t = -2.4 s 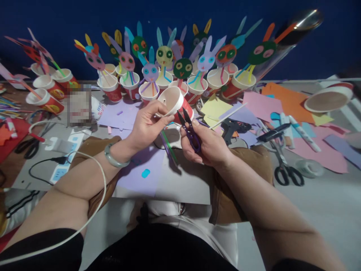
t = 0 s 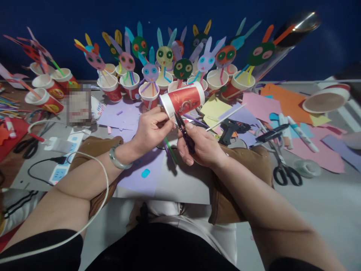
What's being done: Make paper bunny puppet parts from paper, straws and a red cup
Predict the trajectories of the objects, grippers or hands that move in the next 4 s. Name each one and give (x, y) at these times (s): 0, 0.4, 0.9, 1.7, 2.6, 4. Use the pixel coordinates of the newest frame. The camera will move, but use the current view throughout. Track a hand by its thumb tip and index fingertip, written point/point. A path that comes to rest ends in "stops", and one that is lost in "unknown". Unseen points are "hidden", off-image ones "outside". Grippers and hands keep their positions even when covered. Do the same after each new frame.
red paper cup: (183, 100) (184, 101) (184, 102) (186, 105) (171, 117) (170, 122)
left hand: (176, 118)/(172, 127) (176, 119)/(170, 130) (178, 119)/(169, 130) (176, 116)/(166, 125) (169, 111)/(168, 117) (172, 111)/(168, 118)

